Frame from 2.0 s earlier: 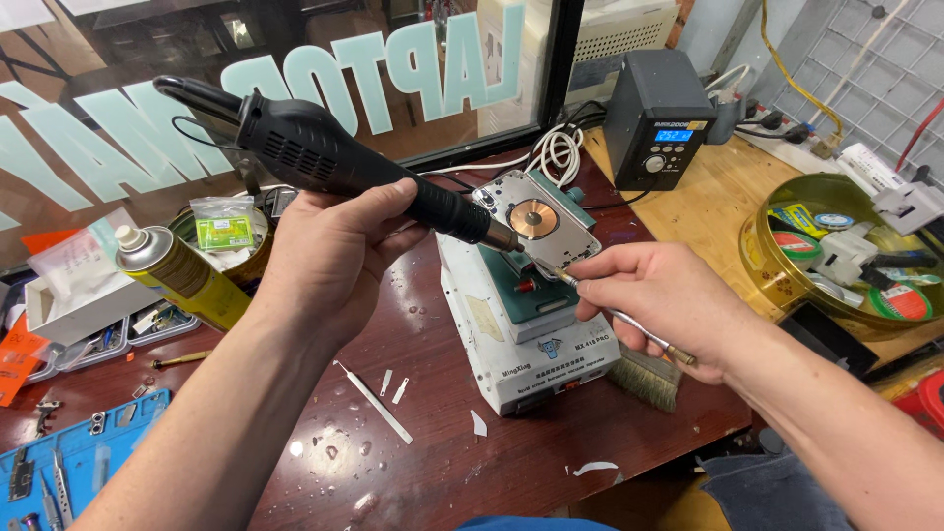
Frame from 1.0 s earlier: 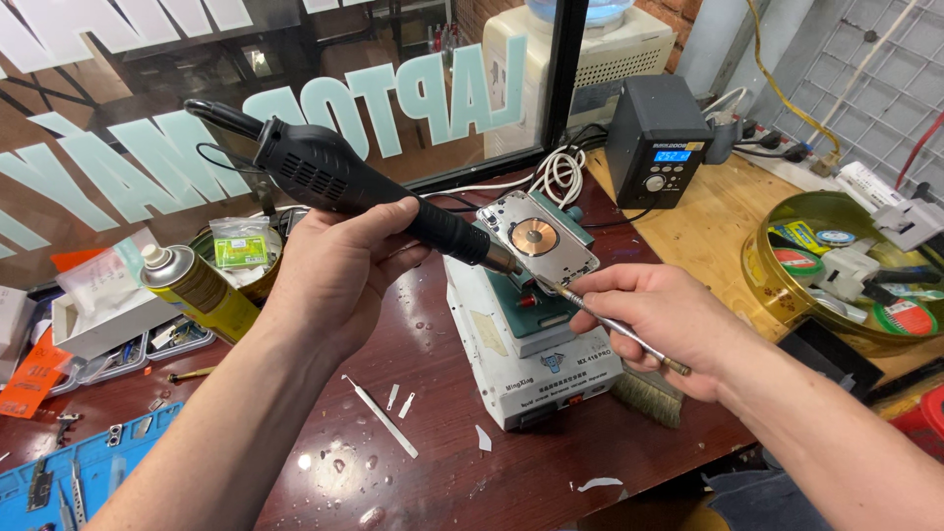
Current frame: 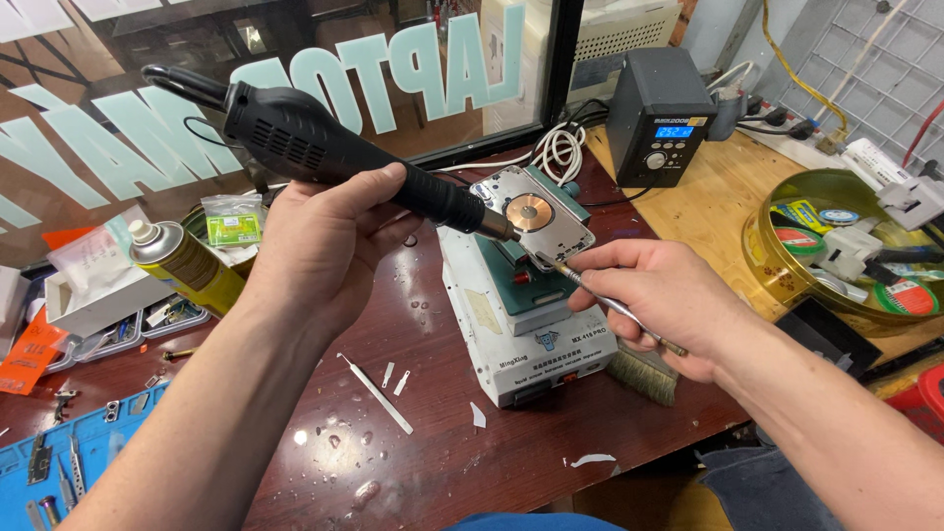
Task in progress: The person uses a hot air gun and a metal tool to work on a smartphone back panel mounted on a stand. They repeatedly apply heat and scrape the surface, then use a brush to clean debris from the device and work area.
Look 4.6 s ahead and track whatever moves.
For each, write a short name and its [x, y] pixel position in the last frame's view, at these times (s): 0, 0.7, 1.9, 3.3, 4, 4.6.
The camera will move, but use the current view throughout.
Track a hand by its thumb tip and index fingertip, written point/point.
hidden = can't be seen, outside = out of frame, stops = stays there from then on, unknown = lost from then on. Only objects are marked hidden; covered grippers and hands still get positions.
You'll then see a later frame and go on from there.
black hot air gun: [351, 156] [353, 159] [331, 151] [320, 117] [303, 110] [267, 127]
metal scraper knife: [612, 304] [603, 303] [566, 263] [530, 233] [529, 233] [544, 234]
left hand: [391, 169]/[384, 162] [398, 176]/[391, 164] [377, 165]/[369, 159] [364, 133]/[350, 127] [349, 122]/[340, 117] [303, 137]/[288, 130]
right hand: [584, 272]/[570, 268] [575, 273]/[566, 271] [542, 240]/[533, 236] [518, 223]/[512, 214] [511, 199]/[506, 196] [525, 212]/[515, 202]

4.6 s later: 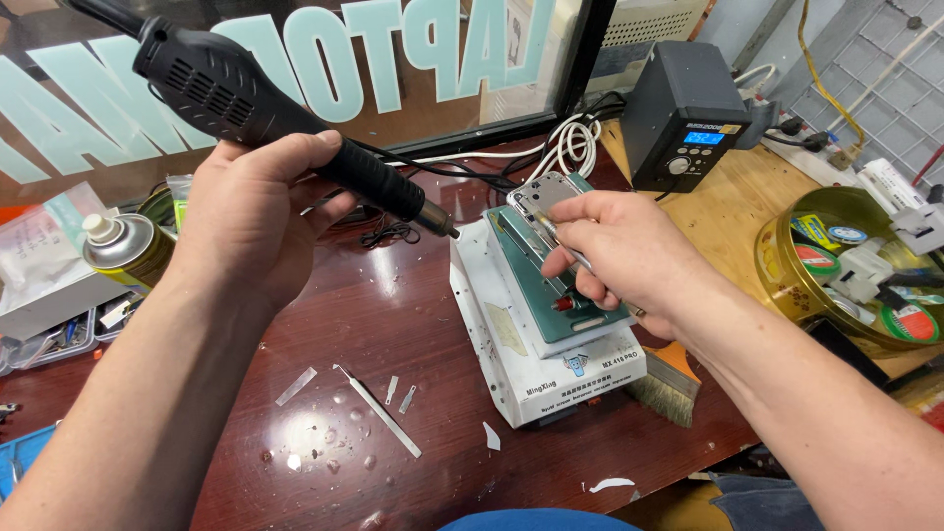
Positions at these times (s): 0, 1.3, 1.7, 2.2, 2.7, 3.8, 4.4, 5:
black hot air gun: [280, 125] [318, 106] [305, 134] [313, 149] [315, 155] [327, 185] [358, 200] [352, 205]
metal scraper knife: [581, 260] [564, 218] [606, 217] [571, 226] [570, 223] [659, 319] [696, 303] [672, 279]
left hand: [323, 140]/[304, 129] [362, 120]/[342, 120] [336, 150]/[316, 138] [342, 165]/[326, 156] [346, 169]/[333, 157] [355, 208]/[342, 192] [387, 222]/[379, 201] [381, 228]/[366, 211]
right hand: [565, 235]/[549, 219] [562, 222]/[555, 206] [605, 222]/[597, 203] [569, 223]/[562, 209] [574, 219]/[564, 208] [657, 325]/[647, 294] [686, 306]/[677, 308] [639, 270]/[636, 268]

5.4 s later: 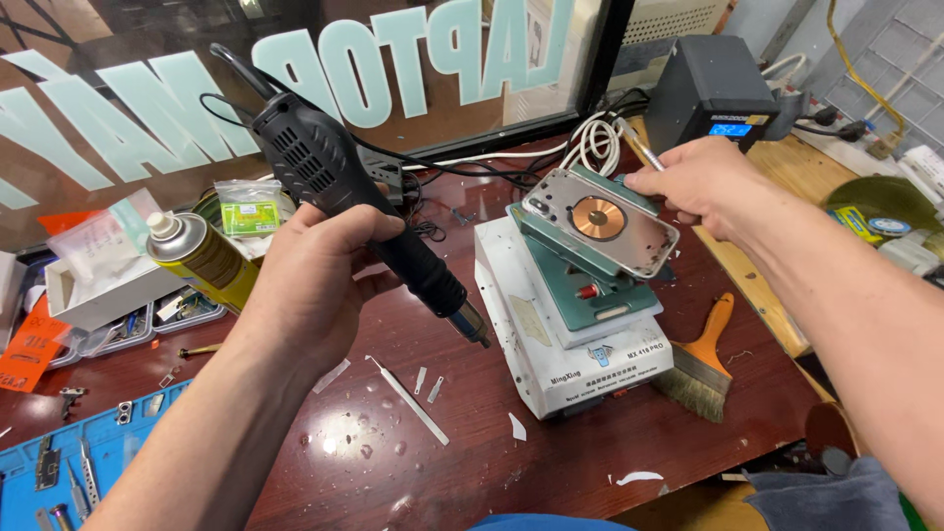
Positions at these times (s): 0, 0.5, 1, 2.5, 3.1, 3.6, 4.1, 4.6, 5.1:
black hot air gun: [354, 199] [353, 206] [404, 188] [538, 126] [539, 119] [538, 119] [542, 116] [534, 115] [534, 113]
metal scraper knife: [655, 164] [705, 168] [716, 260] [703, 266] [698, 252] [707, 256] [700, 246] [697, 238] [684, 220]
green phone clamp stand: [590, 273] [598, 276] [613, 271] stops
left hand: [388, 223]/[376, 209] [387, 227]/[376, 216] [432, 213]/[419, 199] [570, 141]/[556, 135] [575, 140]/[561, 130] [571, 139]/[557, 130] stops
right hand: [630, 180]/[639, 187] [654, 188]/[651, 189] [662, 265]/[673, 265] [705, 263]/[696, 241] [703, 249]/[681, 238] [712, 254]/[694, 243] [706, 250]/[686, 231] [699, 235]/[682, 225] [692, 219]/[677, 208]

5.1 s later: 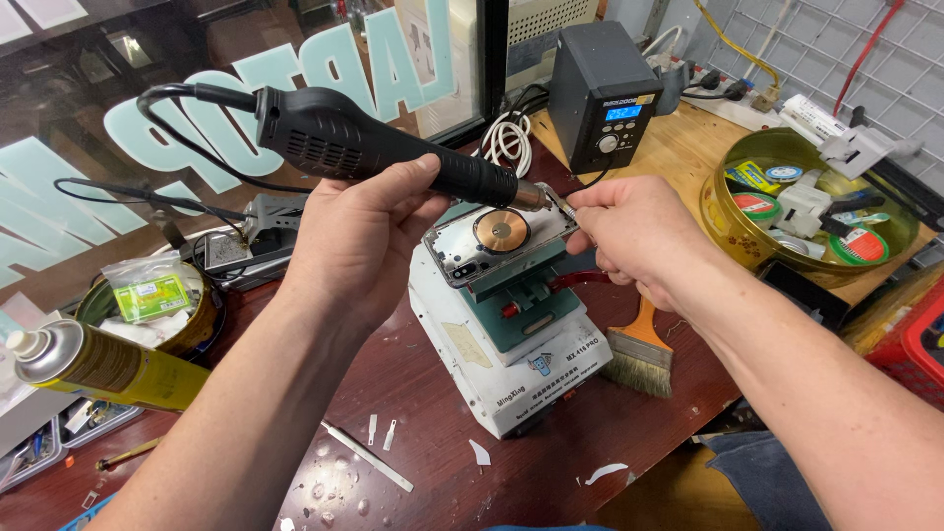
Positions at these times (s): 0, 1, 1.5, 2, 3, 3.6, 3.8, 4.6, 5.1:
black hot air gun: [385, 150] [386, 142] [371, 136] [313, 140] [274, 175] [241, 291] [231, 326] [279, 285] [279, 275]
metal scraper knife: [575, 217] [589, 199] [554, 188] [563, 152] [627, 144] [658, 286] [657, 277] [681, 35] [688, 70]
orange-handled paintbrush: [642, 335] [642, 335] [642, 335] [642, 335] [642, 335] [644, 323] [642, 319] [647, 101] [642, 116]
left hand: [426, 164]/[413, 161] [424, 153]/[407, 153] [408, 142]/[399, 145] [351, 149]/[327, 158] [316, 179]/[296, 183] [261, 294]/[265, 294] [256, 331]/[258, 326] [297, 291]/[294, 284] [298, 281]/[296, 272]
right hand: [581, 215]/[568, 205] [590, 196]/[576, 194] [576, 188]/[558, 187] [545, 168]/[549, 170] [586, 170]/[590, 176] [632, 301]/[669, 305] [626, 290]/[652, 292] [615, 84]/[636, 87] [631, 97]/[648, 106]

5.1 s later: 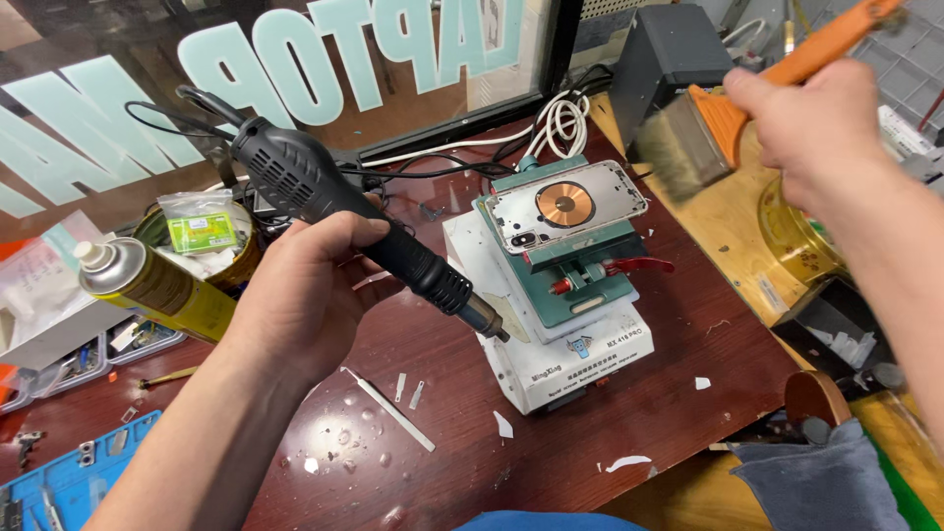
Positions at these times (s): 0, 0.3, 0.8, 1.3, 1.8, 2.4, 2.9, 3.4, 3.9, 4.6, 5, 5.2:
black hot air gun: [354, 215] [372, 212] [406, 239] [383, 279] [289, 287] [245, 278] [317, 259] [532, 113] [818, 61] [751, 94] [795, 96] [795, 96]
metal scraper knife: [789, 66] [799, 77] [777, 93] hidden hidden [540, 113] [655, 143] [758, 171] [805, 130] [762, 119] [772, 178] [727, 291]
orange-handled paintbrush: [737, 106] [744, 115] [736, 120] [747, 75] [633, 84] [525, 180] [713, 330] [777, 332] stops
left hand: [372, 224]/[369, 215] [383, 221]/[381, 211] [410, 246]/[404, 233] [387, 279]/[376, 272] [316, 295]/[303, 285] [292, 278]/[284, 272] [354, 272]/[342, 252] [516, 141]/[528, 127] [715, 42]/outside [706, 314]/[684, 292] [737, 305]/[714, 295] [733, 271]/[712, 285]
right hand: [720, 88]/[736, 100] [722, 104]/[730, 113] [709, 104]/[724, 109] [654, 83]/[687, 86] [602, 96]/[638, 90] [539, 164]/[570, 152] [700, 299]/[727, 311] [715, 194]/[739, 158] [763, 111]/[767, 130] [732, 129]/[744, 137] [779, 180]/[762, 187] [736, 279]/[724, 282]

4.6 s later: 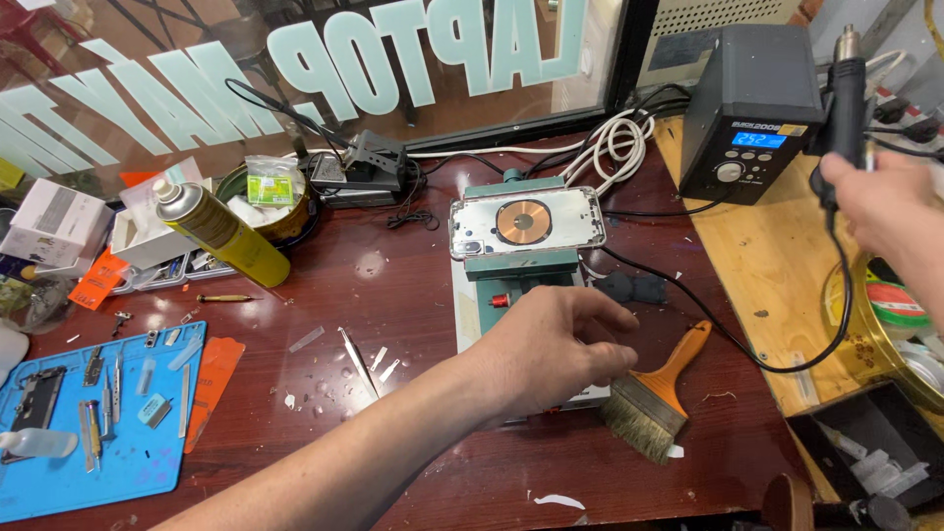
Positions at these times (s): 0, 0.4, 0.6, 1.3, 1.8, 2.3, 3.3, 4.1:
black hot air gun: [844, 125] [870, 133] stops
metal scraper knife: [870, 159] [848, 233] [725, 350] [620, 418] [605, 426] [659, 421] [694, 423] [694, 423]
left hand: [630, 361]/[632, 332] [685, 362]/[681, 346] [713, 326]/[700, 337] [665, 373]/[674, 386] [644, 382]/[656, 394] [691, 400]/[707, 392] [730, 417]/[742, 401] [732, 415]/[742, 401]
right hand: [826, 166]/[841, 179] [855, 236]/[833, 241] [737, 338]/[725, 339] [943, 432]/outside [909, 459]/[910, 454] outside [888, 447]/[880, 442] [927, 464]/outside

